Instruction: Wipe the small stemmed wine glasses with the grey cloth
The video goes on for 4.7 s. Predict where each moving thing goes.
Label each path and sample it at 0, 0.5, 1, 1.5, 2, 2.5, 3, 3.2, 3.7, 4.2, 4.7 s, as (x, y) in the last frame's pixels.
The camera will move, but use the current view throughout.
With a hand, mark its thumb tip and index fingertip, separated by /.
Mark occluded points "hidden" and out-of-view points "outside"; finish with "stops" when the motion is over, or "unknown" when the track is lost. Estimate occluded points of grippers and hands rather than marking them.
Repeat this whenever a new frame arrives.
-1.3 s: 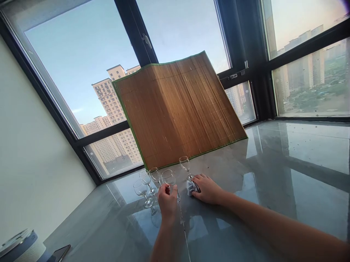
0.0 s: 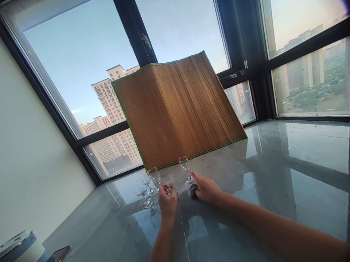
grey cloth: (191, 187) (191, 185) (193, 180) (191, 183) stops
small stemmed wine glass: (168, 186) (175, 185) (180, 189) stops
left hand: (172, 189)/(170, 187) (171, 191)/(171, 182) (173, 193)/(177, 185) stops
right hand: (199, 189)/(189, 172) (191, 187)/(186, 171) (196, 180)/(191, 168) (192, 187)/(187, 173) stops

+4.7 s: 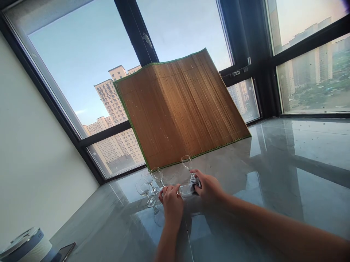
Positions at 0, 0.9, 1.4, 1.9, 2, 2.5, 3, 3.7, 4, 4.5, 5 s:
grey cloth: (194, 183) (195, 183) (197, 178) (195, 177) (196, 175) (194, 179) (189, 181) (191, 187) (194, 179) (193, 181) (193, 182)
small stemmed wine glass: (184, 191) (184, 191) (184, 188) (182, 184) (181, 185) (183, 189) (179, 187) (183, 189) (178, 184) (165, 181) (171, 183)
left hand: (176, 195)/(181, 185) (177, 194)/(182, 186) (178, 189)/(181, 183) (178, 189)/(180, 183) (175, 190)/(178, 183) (178, 193)/(182, 185) (175, 192)/(178, 184) (178, 194)/(183, 189) (175, 186)/(178, 188) (177, 183)/(177, 182) (180, 183)/(181, 182)
right hand: (197, 186)/(191, 172) (197, 185)/(190, 173) (200, 176)/(197, 165) (198, 178)/(195, 165) (198, 175)/(196, 164) (194, 179)/(192, 171) (191, 195)/(185, 171) (189, 192)/(184, 175) (194, 176)/(188, 166) (191, 179)/(193, 170) (188, 185)/(187, 173)

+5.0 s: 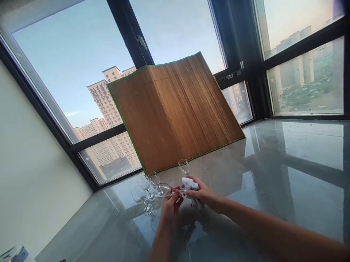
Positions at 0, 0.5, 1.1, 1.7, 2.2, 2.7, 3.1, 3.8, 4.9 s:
grey cloth: (191, 186) (192, 182) (198, 173) (198, 173) (196, 178) (193, 206) (192, 204) (193, 193) (191, 192)
small stemmed wine glass: (169, 191) (172, 191) (177, 184) (180, 183) (177, 184) (176, 184) (181, 176) stops
small stemmed wine glass: (141, 197) (141, 197) (141, 197) (141, 197) (141, 197) (141, 197) (141, 197) (139, 194) (151, 190)
left hand: (177, 189)/(179, 187) (182, 191)/(182, 187) (180, 187)/(174, 182) (177, 184)/(172, 183) (180, 185)/(169, 179) (178, 184)/(167, 179) (164, 186)/(155, 182) (148, 195)/(132, 201) (155, 193)/(147, 191)
right hand: (186, 191)/(185, 178) (188, 191)/(187, 174) (193, 176)/(195, 168) (194, 176)/(195, 171) (196, 183)/(193, 180) (198, 215)/(185, 208) (197, 210)/(191, 203) (197, 199)/(190, 194) (195, 199)/(185, 186)

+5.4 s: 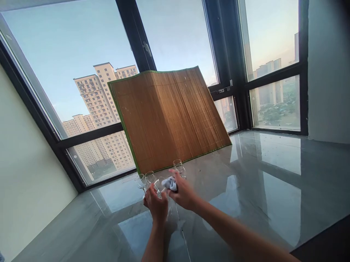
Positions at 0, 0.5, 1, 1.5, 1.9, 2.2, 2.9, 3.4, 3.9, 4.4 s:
small stemmed wine glass: (158, 189) (160, 187) (164, 186) (164, 186) (165, 186) (164, 188) (166, 191) stops
left hand: (159, 192)/(155, 185) (164, 190)/(162, 183) (164, 192)/(160, 183) (164, 192)/(161, 183) (165, 191)/(162, 182) (164, 190)/(162, 183) (170, 192)/(167, 186) (171, 195)/(169, 185) (174, 190)/(172, 188) (175, 191)/(173, 188)
right hand: (170, 191)/(168, 173) (166, 188)/(170, 171) (174, 188)/(172, 170) (175, 179)/(173, 167) (176, 184)/(171, 170) (169, 187)/(167, 172) (168, 200)/(163, 177) (172, 200)/(163, 178) (168, 196)/(165, 180) (170, 196)/(164, 179)

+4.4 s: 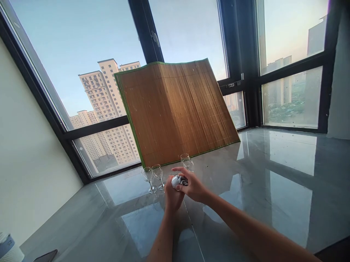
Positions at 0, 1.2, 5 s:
grey cloth: (179, 182) (183, 174) (180, 197)
small stemmed wine glass: (176, 183) (166, 178) (199, 174)
left hand: (183, 184)/(181, 181) (167, 176)/(166, 176) unknown
right hand: (178, 188)/(172, 171) (181, 175)/(183, 164) (179, 201)/(172, 176)

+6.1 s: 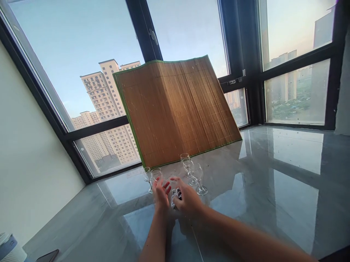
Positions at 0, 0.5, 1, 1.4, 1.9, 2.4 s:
grey cloth: (177, 196) (179, 185) (181, 176) (182, 176) (176, 183) (176, 184)
small stemmed wine glass: (157, 178) (171, 180) stops
left hand: (163, 179)/(160, 177) (172, 183)/(170, 175) (173, 185)/(168, 175) (175, 184)/(168, 176) (176, 182)/(168, 175) (177, 183)/(172, 176)
right hand: (176, 197)/(170, 180) (178, 186)/(174, 173) (182, 178)/(180, 168) (183, 178)/(180, 168) (178, 190)/(172, 171) (179, 194)/(170, 173)

